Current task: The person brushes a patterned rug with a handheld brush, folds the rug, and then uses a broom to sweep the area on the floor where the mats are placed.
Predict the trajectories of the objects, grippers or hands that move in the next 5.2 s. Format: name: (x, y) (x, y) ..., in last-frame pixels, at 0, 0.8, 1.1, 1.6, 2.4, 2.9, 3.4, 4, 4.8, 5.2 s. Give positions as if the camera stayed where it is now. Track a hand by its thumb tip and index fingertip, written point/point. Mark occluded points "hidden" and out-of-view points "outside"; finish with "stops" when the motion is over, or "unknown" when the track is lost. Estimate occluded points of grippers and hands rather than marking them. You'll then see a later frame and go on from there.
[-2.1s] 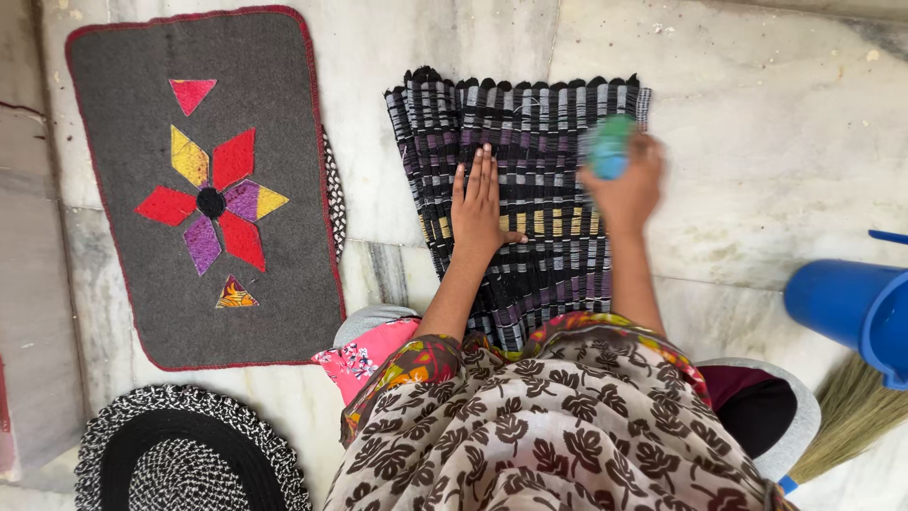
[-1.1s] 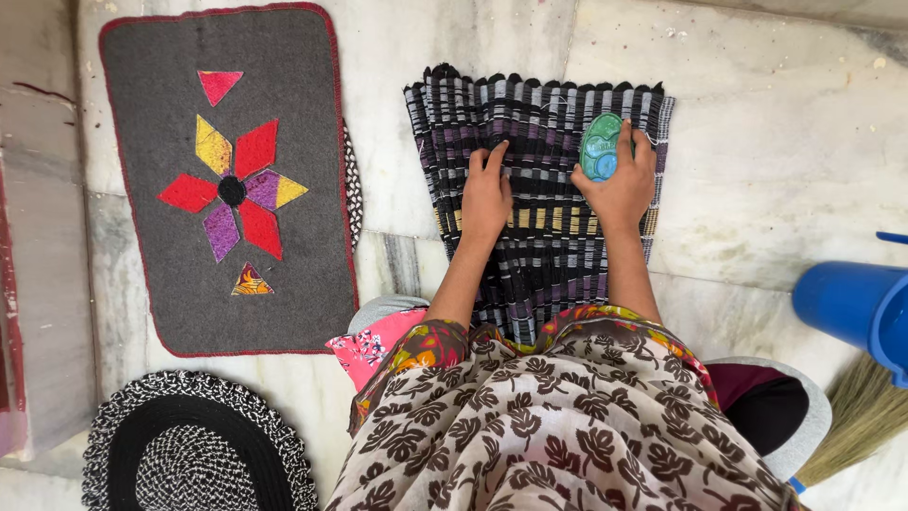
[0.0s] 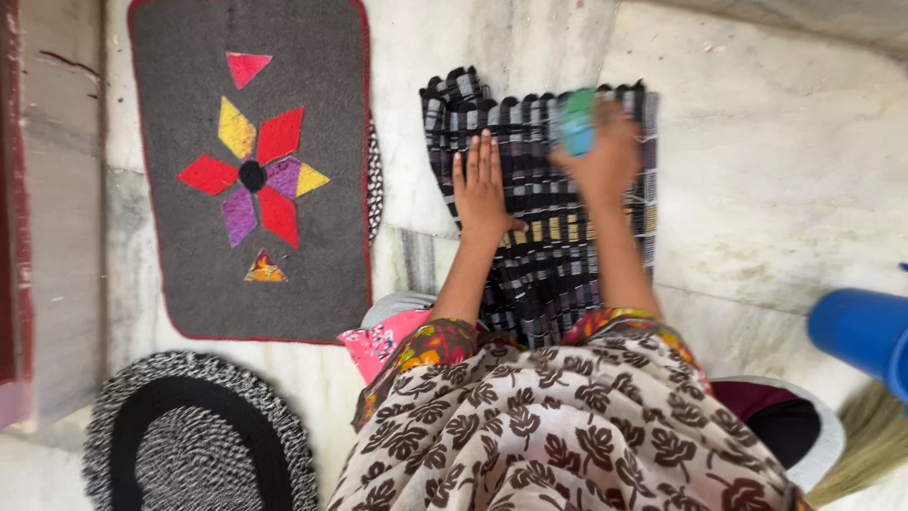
black, grey and purple striped woven rug: (546, 217) (545, 218) (547, 213) (555, 210) (571, 178) (583, 168) (583, 166) (547, 152) (548, 166) (543, 167)
green and blue scrub brush: (577, 122) (612, 106) (591, 105) (665, 204) (635, 234) (750, 212) (748, 239) (748, 239) (748, 239) (747, 215)
left hand: (525, 234)/(489, 140) (525, 230)/(488, 137) (524, 229)/(488, 136) (540, 240)/(497, 152) (507, 197)/(521, 146) (561, 208)/(555, 193) (543, 199)/(538, 189) (535, 156)/(515, 132) (538, 195)/(523, 139) (528, 274)/(514, 174)
right hand: (560, 157)/(603, 94) (581, 140)/(650, 96) (568, 148)/(613, 91) (636, 233)/(689, 169) (603, 247)/(661, 197) (694, 208)/(781, 181) (552, 235)/(568, 227) (518, 246)/(534, 237) (563, 236)/(577, 196) (681, 207)/(784, 174)

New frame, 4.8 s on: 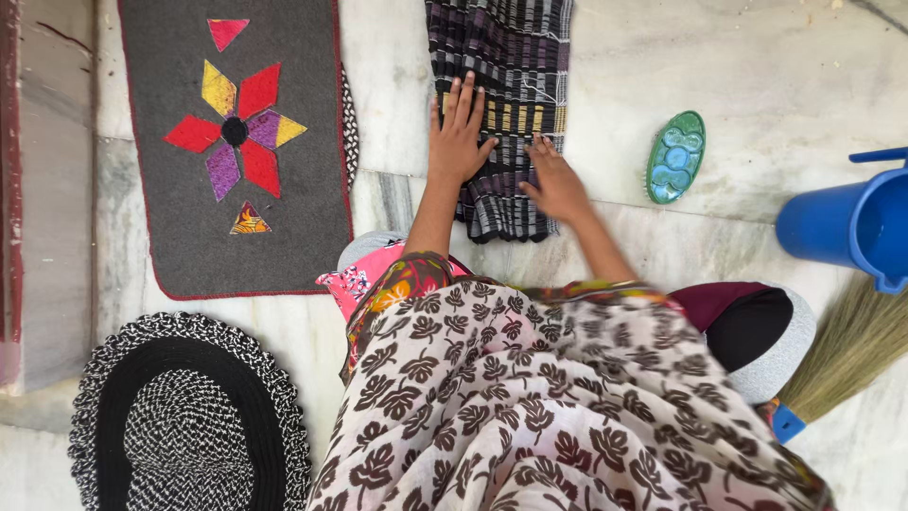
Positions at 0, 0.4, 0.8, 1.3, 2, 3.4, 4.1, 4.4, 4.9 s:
black, grey and purple striped woven rug: (502, 114) (497, 113) (503, 116) (494, 110) (551, 147) (550, 145) (537, 128) (547, 129) (554, 130)
green and blue scrub brush: (675, 156) (672, 139) (604, 134) (542, 171) (536, 195) (530, 205) (584, 171) (675, 118) (696, 114)
left hand: (496, 141)/(479, 88) (492, 214)/(474, 122) (479, 220)/(472, 117) (478, 223)/(470, 125) (475, 167)/(513, 132) (472, 185)/(481, 140) (506, 194)/(518, 162) (507, 189)/(525, 160) (502, 187)/(530, 156)
right hand: (522, 179)/(531, 142) (623, 151)/(701, 108) (583, 153)/(625, 112) (535, 195)/(555, 143) (534, 224)/(550, 169) (532, 243)/(538, 184) (569, 213)/(591, 150) (643, 159)/(698, 97) (662, 148)/(717, 96)

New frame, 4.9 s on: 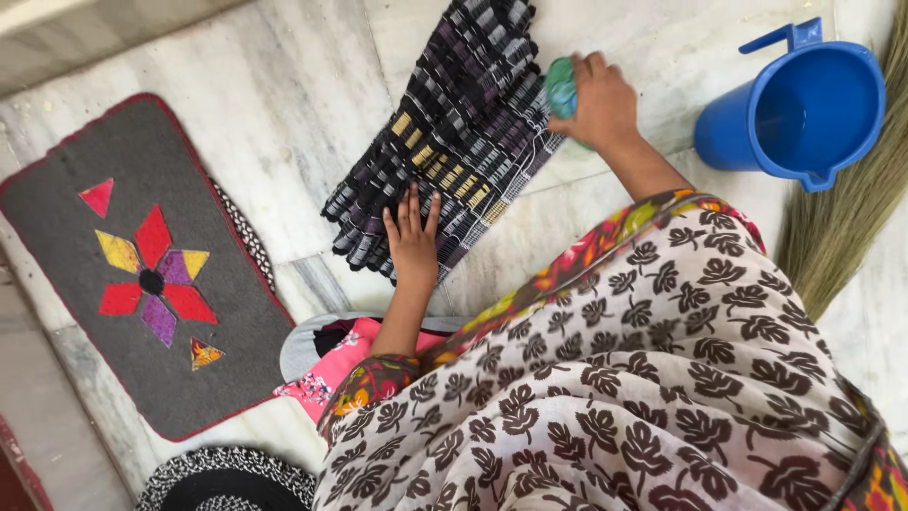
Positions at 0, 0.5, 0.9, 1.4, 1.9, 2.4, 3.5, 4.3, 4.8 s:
green and blue scrub brush: (562, 88) (435, 214) (506, 113) (524, 83) (414, 257) (495, 152) (456, 227) (435, 265) (430, 257)
left hand: (422, 232)/(432, 192) (415, 228)/(404, 189) (420, 253)/(399, 197) (414, 250)/(396, 201) (399, 247)/(388, 192) (372, 222)/(370, 181) (412, 247)/(383, 188) (410, 244)/(381, 187) (403, 238)/(380, 183)
right hand: (554, 126)/(579, 54) (460, 239)/(434, 189) (513, 148)/(519, 89) (524, 119)/(541, 49) (439, 276)/(412, 226) (502, 177)/(512, 119) (463, 246)/(470, 194) (454, 283)/(445, 228) (448, 282)/(441, 226)

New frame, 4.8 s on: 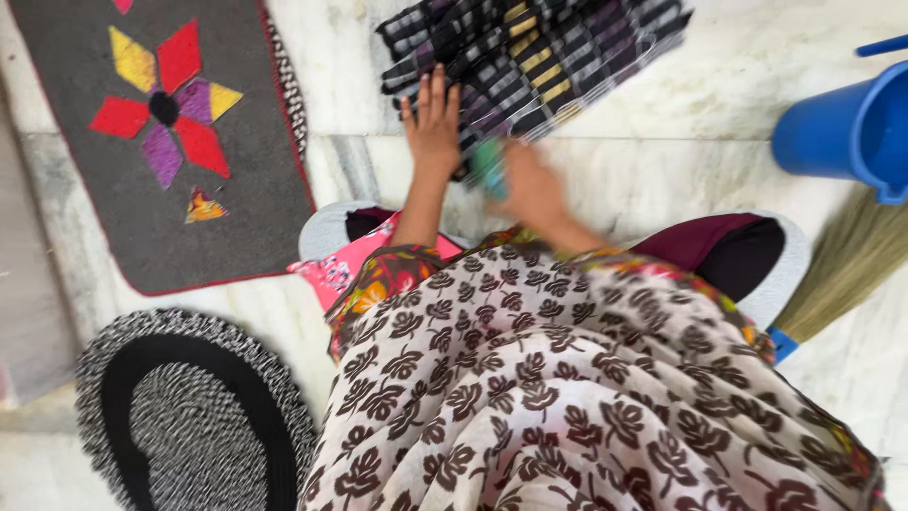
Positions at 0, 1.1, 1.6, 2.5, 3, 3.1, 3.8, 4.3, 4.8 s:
black, grey and purple striped woven rug: (532, 54) (514, 43) (514, 39) (513, 28) (514, 7) (512, 4) (569, 14) (576, 11) (591, 13)
green and blue scrub brush: (490, 169) (526, 122) (522, 129) (706, 56) (764, 83) stops
left hand: (452, 151)/(452, 80) (485, 150)/(480, 85) (481, 148)/(479, 83) (479, 144)/(475, 79) (474, 101)/(470, 83) (478, 101)/(466, 81) (436, 48)/(400, 1) (476, 70)/(467, 43) (523, 132)/(533, 144)
right hand: (492, 205)/(506, 143) (512, 161)/(536, 102) (517, 167)/(539, 107) (648, 91)/(720, 38) (622, 62)/(638, 53) (602, 74)/(622, 100) (640, 53)/(652, 25) (636, 56)/(680, 1) (587, 71)/(607, 60)

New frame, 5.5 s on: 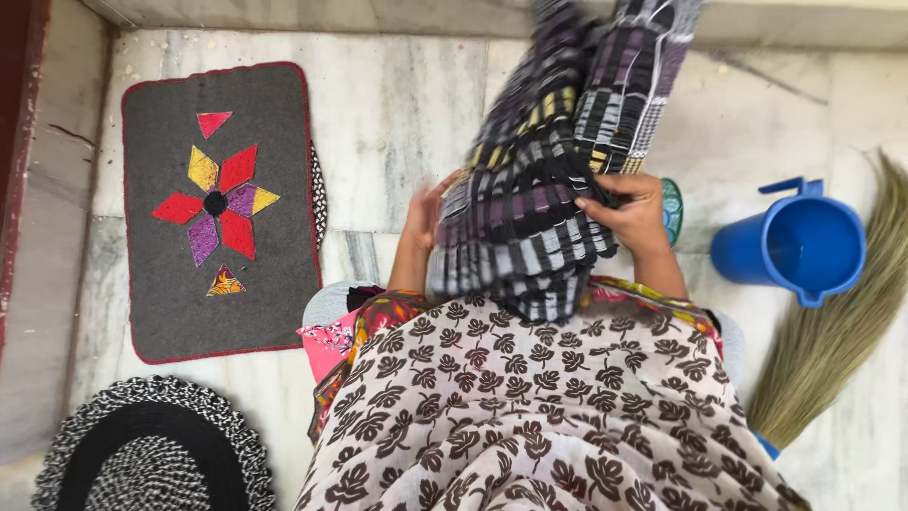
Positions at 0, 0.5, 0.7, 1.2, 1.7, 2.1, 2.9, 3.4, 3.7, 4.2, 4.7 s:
black, grey and purple striped woven rug: (560, 156) (466, 179) (472, 157) (508, 72) (524, 107) (504, 185) (498, 180) (494, 103) (488, 105) (485, 142) (485, 142)
left hand: (429, 174)/(462, 171) (302, 165)/(276, 121) (302, 164)/(298, 126) (360, 164)/(361, 121) (359, 145)/(340, 104) (387, 171)/(362, 133) (473, 209)/(466, 154) (380, 228)/(364, 179) (449, 198)/(430, 166) (380, 202)/(358, 184) (158, 263)/(161, 254)
right hand: (578, 199)/(591, 181) (626, 168)/(619, 142) (636, 148)/(628, 125) (627, 151)/(620, 121) (642, 138)/(643, 107) (613, 152)/(617, 117) (537, 191)/(539, 167) (514, 87)/(516, 43) (579, 137)/(586, 103) (737, 196)/(726, 179) (732, 210)/(735, 198)

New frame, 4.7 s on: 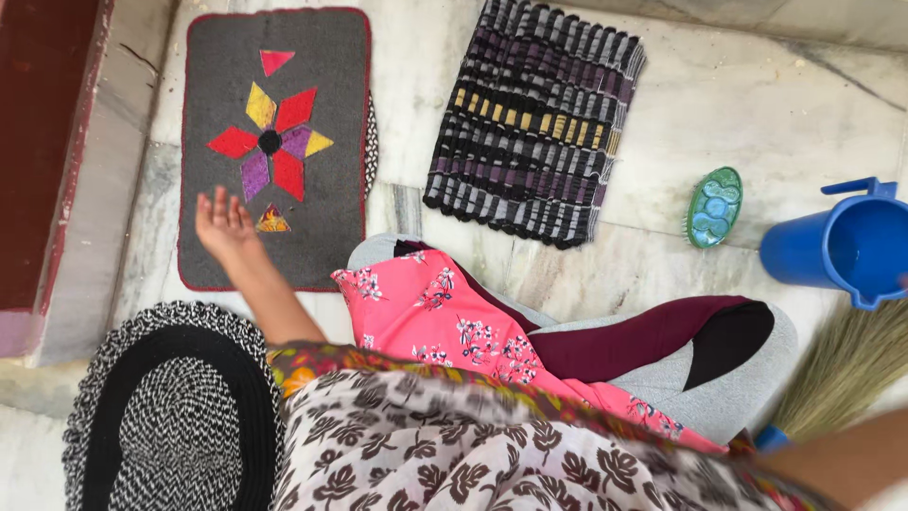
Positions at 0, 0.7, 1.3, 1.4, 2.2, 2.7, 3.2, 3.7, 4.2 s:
black, grey and purple striped woven rug: (535, 121) (531, 124) (533, 156) (533, 157) (568, 118) (571, 126) (564, 142) (560, 176) (625, 142)
left hand: (198, 200)/(201, 192) (462, 172)/(428, 143) (480, 185)/(442, 155) (476, 178)/(452, 134) (468, 168)/(475, 120) (464, 157)/(477, 116) (463, 160)/(483, 126) (481, 188)/(484, 159) (515, 173)/(538, 171)
right hand: (787, 217)/(791, 206) (575, 205)/(613, 169) (592, 200)/(616, 167) (592, 195)/(599, 150) (634, 185)/(627, 142) (644, 176)/(638, 135) (638, 181)/(630, 148) (629, 195)/(629, 175) (580, 179)/(574, 139)

